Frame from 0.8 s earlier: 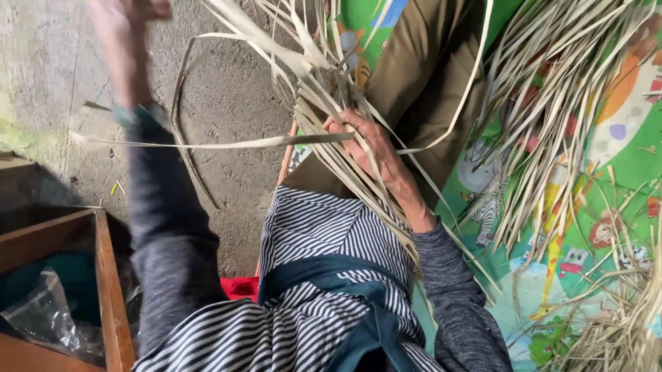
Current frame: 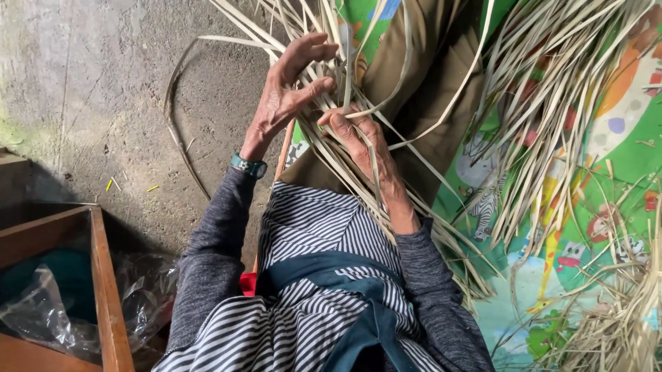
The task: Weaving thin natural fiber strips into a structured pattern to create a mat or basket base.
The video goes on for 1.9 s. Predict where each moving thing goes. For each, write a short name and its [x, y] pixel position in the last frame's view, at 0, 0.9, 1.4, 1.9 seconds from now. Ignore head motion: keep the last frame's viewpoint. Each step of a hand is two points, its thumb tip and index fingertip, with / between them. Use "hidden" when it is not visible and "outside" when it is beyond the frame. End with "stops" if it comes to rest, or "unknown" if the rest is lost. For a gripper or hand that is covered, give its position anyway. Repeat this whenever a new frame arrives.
partly woven bundle of fiber strips: [326, 98] [309, 103] [316, 107] [301, 78]
left hand: [336, 88]/[327, 40] [285, 93]/[294, 82] [321, 102]/[303, 99] [274, 69]/[274, 63]
right hand: [333, 119]/[321, 127] [459, 208]/[462, 205] [494, 178]/[522, 165] [332, 186]/[356, 140]

